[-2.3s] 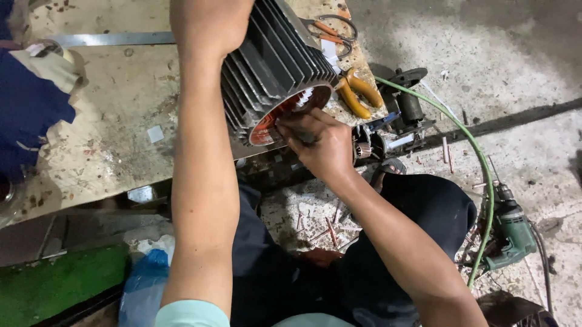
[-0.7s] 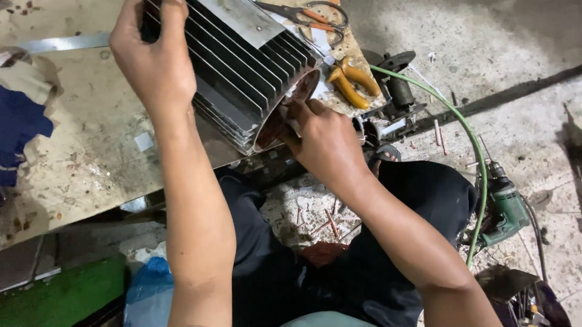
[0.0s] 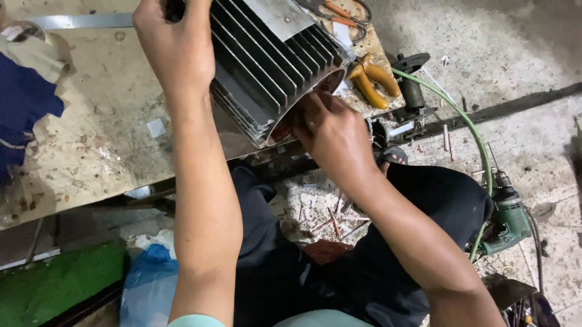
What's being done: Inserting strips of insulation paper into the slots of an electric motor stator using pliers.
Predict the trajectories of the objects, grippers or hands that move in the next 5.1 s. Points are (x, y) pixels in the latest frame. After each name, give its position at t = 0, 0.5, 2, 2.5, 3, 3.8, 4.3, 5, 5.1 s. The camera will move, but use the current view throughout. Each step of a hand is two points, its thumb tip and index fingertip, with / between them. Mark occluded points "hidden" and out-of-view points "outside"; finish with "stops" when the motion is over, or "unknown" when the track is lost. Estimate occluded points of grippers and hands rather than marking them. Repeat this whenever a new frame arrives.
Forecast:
black finned motor stator: (266, 60) (274, 60) hidden hidden (237, 53) (251, 58) stops
yellow-handled needle-nose pliers: (366, 74) (366, 74) (366, 74) (366, 74) (366, 74) (370, 58) (375, 80) (447, 71) (457, 79)
white insulation paper strip: hidden hidden hidden hidden hidden hidden (351, 110) (382, 115) (382, 109)
left hand: outside/(184, 28) (300, 23)/(288, 5) unknown
right hand: (299, 121)/(303, 101) (301, 119)/(309, 100) (312, 94)/(319, 91) (301, 104)/(315, 96) (318, 123)/(321, 118) (373, 65)/(381, 46) (381, 88)/(380, 70) (425, 85)/(428, 59) (479, 67)/(438, 68)

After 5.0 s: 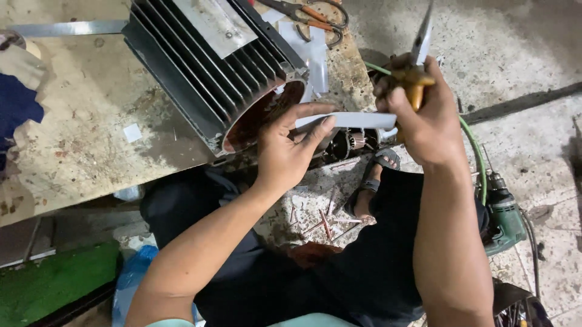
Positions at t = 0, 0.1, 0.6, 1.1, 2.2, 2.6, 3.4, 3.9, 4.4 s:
yellow-handled needle-nose pliers: (414, 77) (419, 86) (385, 117) (391, 141) (378, 149) (390, 140) (379, 148) (393, 143) (365, 162)
white insulation paper strip: (350, 121) (348, 116) (340, 137) (343, 148) (343, 132) (344, 134) (337, 134) (336, 127) (321, 137)
left hand: (331, 126)/(332, 112) (329, 125)/(328, 114) (340, 148)/(345, 117) (336, 141)/(349, 134) (335, 138)/(340, 129) (333, 135)/(343, 129) (332, 124)/(339, 124) (335, 137)/(340, 119) (331, 139)/(334, 127)
right hand: (391, 92)/(394, 65) (435, 75)/(401, 75) (357, 124)/(364, 100) (348, 147)/(363, 139) (345, 132)/(357, 148) (352, 131)/(361, 142) (344, 136)/(347, 139) (349, 159)/(363, 140) (347, 170)/(340, 155)

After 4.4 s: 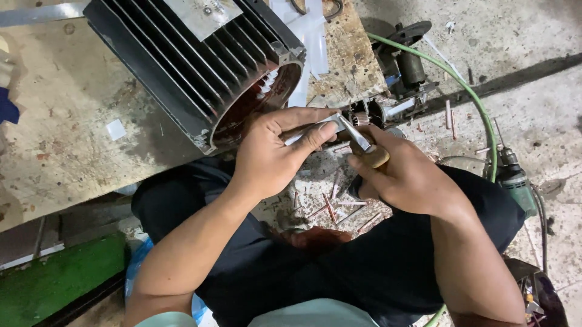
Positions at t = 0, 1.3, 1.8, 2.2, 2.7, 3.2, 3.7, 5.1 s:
yellow-handled needle-nose pliers: (370, 153) (371, 144) (417, 122) (403, 137) (402, 133) (395, 131) (389, 140) (368, 146)
white insulation paper strip: (320, 127) (324, 137) (358, 138) (337, 127) (339, 130) (337, 129) (341, 116) (295, 135)
left hand: (331, 131)/(334, 116) (335, 122)/(336, 105) (341, 149)/(344, 112) (343, 131)/(349, 116) (336, 130)/(341, 123) (333, 130)/(340, 121) (332, 128)/(343, 117) (330, 125)/(334, 105)
right hand: (350, 163)/(342, 145) (342, 148)/(346, 140) (366, 120)/(390, 101) (363, 118)/(379, 133) (356, 121)/(351, 121) (352, 127)/(346, 122) (346, 113)/(364, 137) (339, 123)/(347, 120)

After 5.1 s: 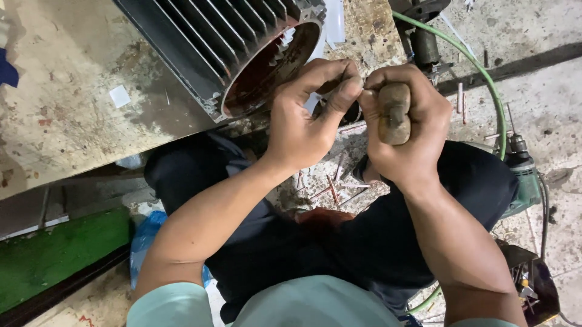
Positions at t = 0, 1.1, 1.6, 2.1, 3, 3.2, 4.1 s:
yellow-handled needle-nose pliers: (395, 114) (369, 129) (387, 95) (352, 32) stops
white insulation paper strip: (314, 103) (322, 102) (327, 87) (313, 101) (341, 118) (343, 129) (341, 108)
left hand: (354, 91)/(357, 71) (340, 103)/(338, 88) (327, 93)/(332, 69) (317, 85)/(339, 97) (336, 130)/(334, 111) (341, 136)/(333, 121) (338, 129)/(336, 86)
right hand: (363, 90)/(371, 87) (349, 135)/(351, 96) (382, 114)/(397, 74) (342, 82)/(344, 69) (349, 119)/(356, 108) (350, 124)/(354, 116) (340, 136)/(343, 106)

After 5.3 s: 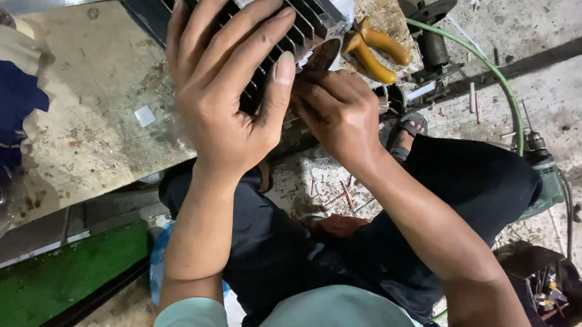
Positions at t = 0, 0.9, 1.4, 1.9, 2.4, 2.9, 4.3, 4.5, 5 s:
black finned motor stator: (241, 36) (244, 35) (242, 31) (247, 30) (256, 35) (254, 30) hidden hidden hidden
right hand: (292, 92)/(296, 86) (295, 108)/(295, 86) (298, 101)/(296, 82) (295, 110)/(306, 103) (296, 114)/(306, 92) (301, 110)/(314, 109) (289, 82)/(314, 79) (291, 81)/(313, 74) (290, 79)/(309, 79)

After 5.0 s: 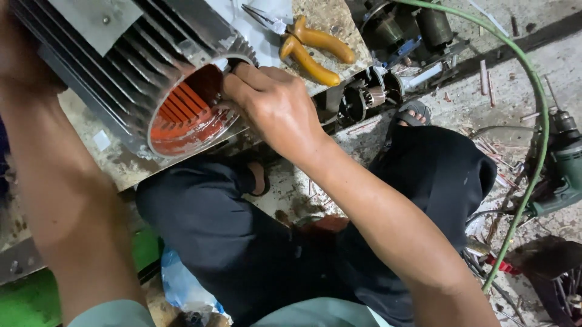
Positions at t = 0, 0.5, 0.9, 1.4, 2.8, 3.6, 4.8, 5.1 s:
black finned motor stator: hidden hidden (169, 38) (176, 38) (158, 35) (112, 56) stops
yellow-handled needle-nose pliers: (305, 45) (305, 45) (305, 45) (305, 45) (298, 45) (335, 12) (384, 51) (423, 57)
white insulation paper strip: hidden hidden hidden hidden hidden (292, 81) (320, 113) (340, 120)
right hand: (214, 94)/(233, 92) (253, 96)/(261, 92) (240, 119)/(255, 113) (240, 113)/(251, 108) (282, 68)/(297, 12) (318, 29)/outside (345, 58)/(349, 89) (343, 73)/(367, 92)

